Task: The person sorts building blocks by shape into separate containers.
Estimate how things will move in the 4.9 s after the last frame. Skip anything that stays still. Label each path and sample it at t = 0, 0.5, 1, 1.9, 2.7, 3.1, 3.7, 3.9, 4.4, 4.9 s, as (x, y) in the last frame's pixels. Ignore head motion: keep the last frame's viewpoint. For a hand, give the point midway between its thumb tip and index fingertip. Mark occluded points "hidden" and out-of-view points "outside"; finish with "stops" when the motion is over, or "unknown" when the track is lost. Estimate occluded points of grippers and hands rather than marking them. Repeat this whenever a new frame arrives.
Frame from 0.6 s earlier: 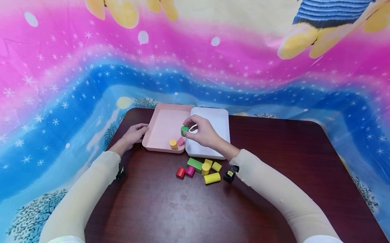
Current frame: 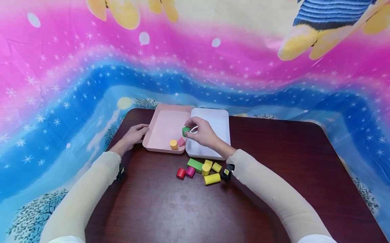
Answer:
small green block: (186, 132) (185, 135) (183, 138) (178, 148) stops
right hand: (187, 130) (186, 134) (184, 137) (183, 141) (187, 144) (188, 147) (190, 155) (191, 157) (190, 161) (181, 164)

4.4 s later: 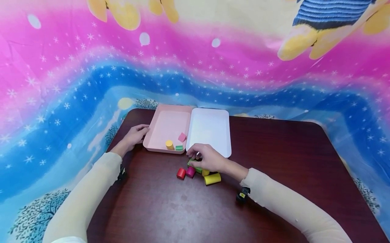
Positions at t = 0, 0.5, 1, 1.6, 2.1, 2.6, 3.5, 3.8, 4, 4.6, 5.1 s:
red cylinder block: (181, 173) (181, 173) (181, 173) (181, 173) (181, 173) (181, 172) (180, 169) (179, 164) (179, 160) (180, 153) (180, 147)
right hand: (190, 161) (182, 164) (177, 169) (178, 172) (180, 174) (180, 174) (179, 169) (178, 164) (179, 160) (181, 154) (182, 147)

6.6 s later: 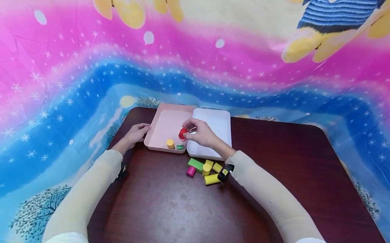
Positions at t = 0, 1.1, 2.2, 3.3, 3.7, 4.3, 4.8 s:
right hand: (185, 132) (185, 135) (185, 137) (188, 152) (188, 156) (190, 159) (189, 161)

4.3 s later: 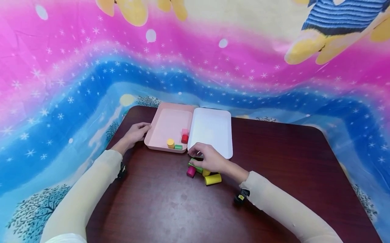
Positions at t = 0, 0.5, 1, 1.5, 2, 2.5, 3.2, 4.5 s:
magenta cylinder block: (191, 171) (191, 171) (191, 171) (191, 172) (192, 172) (192, 173) (191, 174) (190, 158)
right hand: (191, 159) (190, 162) (190, 168) (191, 171) (191, 173) (191, 175) (192, 175) (191, 160)

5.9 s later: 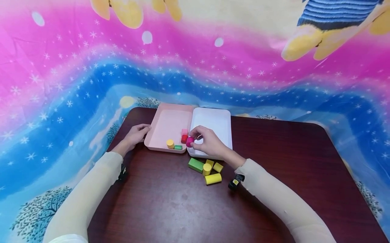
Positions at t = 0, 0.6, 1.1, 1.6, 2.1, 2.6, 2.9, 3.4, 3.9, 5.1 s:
magenta cylinder block: (190, 142) (189, 136) (186, 136) (184, 140) (184, 140) (181, 141) stops
right hand: (192, 141) (191, 135) (188, 134) (185, 139) (186, 140) (186, 140) (187, 142) (190, 149) (191, 153) (193, 162)

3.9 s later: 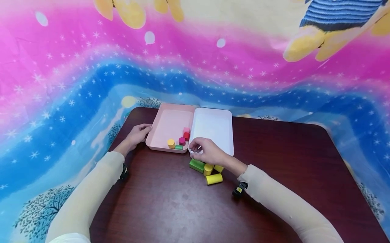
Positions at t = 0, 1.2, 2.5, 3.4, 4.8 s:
long green rectangular block: (197, 165) (196, 165) (196, 166) (195, 167) (186, 159)
right hand: (192, 154) (194, 162) (192, 168) (193, 169) (184, 159)

